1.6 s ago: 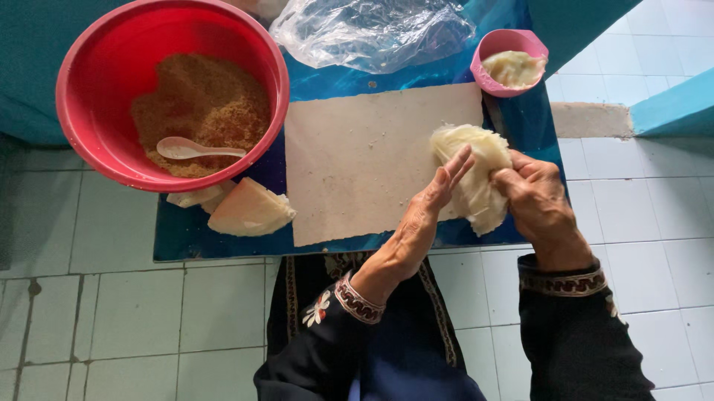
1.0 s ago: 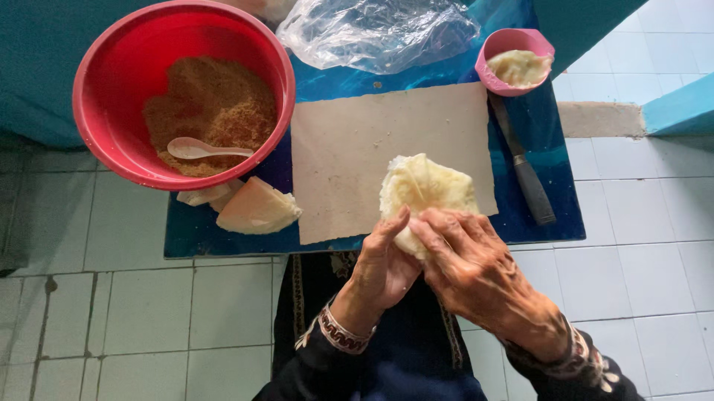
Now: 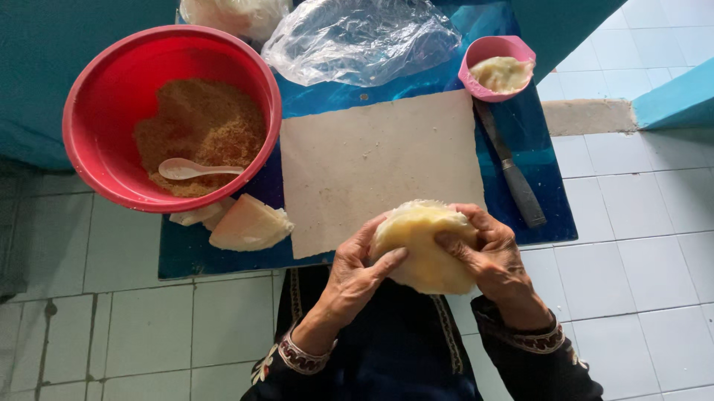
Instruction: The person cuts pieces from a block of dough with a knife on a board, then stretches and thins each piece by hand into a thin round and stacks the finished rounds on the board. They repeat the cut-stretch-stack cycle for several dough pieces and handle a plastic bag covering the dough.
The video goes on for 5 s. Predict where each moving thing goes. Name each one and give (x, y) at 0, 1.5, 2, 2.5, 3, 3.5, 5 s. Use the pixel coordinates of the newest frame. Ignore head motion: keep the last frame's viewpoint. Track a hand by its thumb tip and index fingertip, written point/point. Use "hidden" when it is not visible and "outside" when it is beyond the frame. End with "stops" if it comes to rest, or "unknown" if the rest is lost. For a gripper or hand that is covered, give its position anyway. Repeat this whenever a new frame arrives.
pale flat dough round: (425, 246) (401, 175) stops
dark-handled knife: (508, 164) (508, 168) (507, 201) (449, 204) (439, 199) (430, 205) (416, 198)
left hand: (400, 248)/(402, 217) (398, 197)/(389, 158) (397, 202)/(381, 158) (398, 204)/(374, 164) (400, 203)/(376, 162) (400, 203)/(376, 160) (390, 192)/(376, 154)
right hand: (443, 238)/(441, 216) (504, 184)/(512, 159) (507, 226)/(512, 195) (462, 231)/(458, 199) (444, 231)/(447, 187) (437, 237)/(436, 192) (420, 236)/(420, 189)

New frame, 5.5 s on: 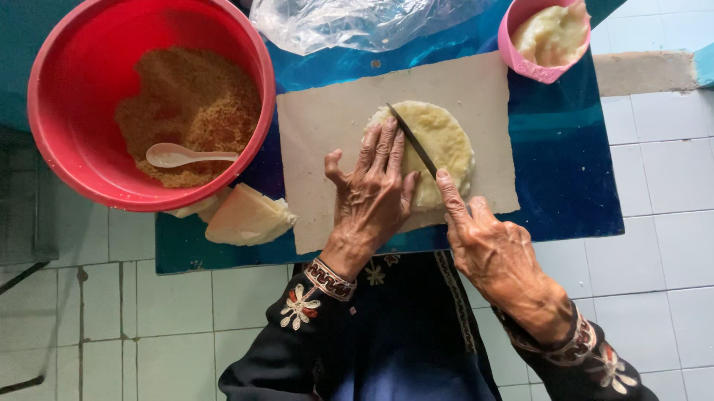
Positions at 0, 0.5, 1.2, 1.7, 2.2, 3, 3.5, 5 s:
dark-handled knife: (436, 176) (433, 177) (430, 172) (437, 181) (436, 180) (443, 197) (442, 201) (461, 235)
left hand: (412, 173)/(396, 130) (411, 176)/(395, 129) (416, 174)/(396, 127) (418, 182)/(395, 131) (422, 186)/(409, 154) (422, 190)/(407, 159) (423, 192)/(407, 152) (426, 196)/(406, 155)
right hand: (452, 225)/(443, 172) (450, 229)/(438, 176) (448, 224)/(434, 171) (453, 232)/(444, 183) (450, 231)/(444, 177) (459, 254)/(457, 202) (460, 259)/(452, 206) (481, 292)/(474, 243)

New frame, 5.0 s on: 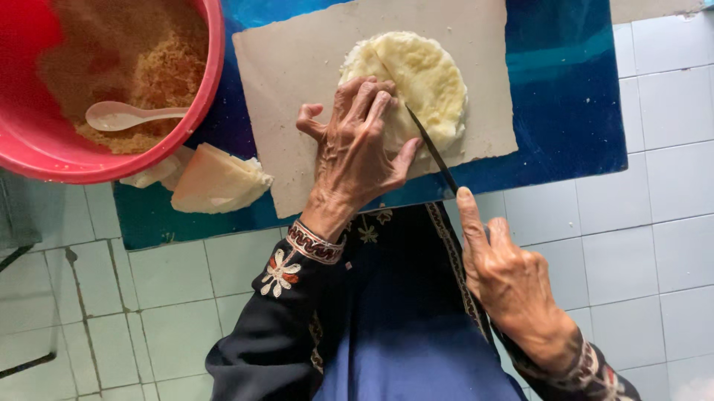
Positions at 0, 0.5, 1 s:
dark-handled knife: (453, 186) (453, 193) (470, 213)
right hand: (475, 243)/(467, 193) (476, 253)/(468, 205) (481, 263)/(480, 216)

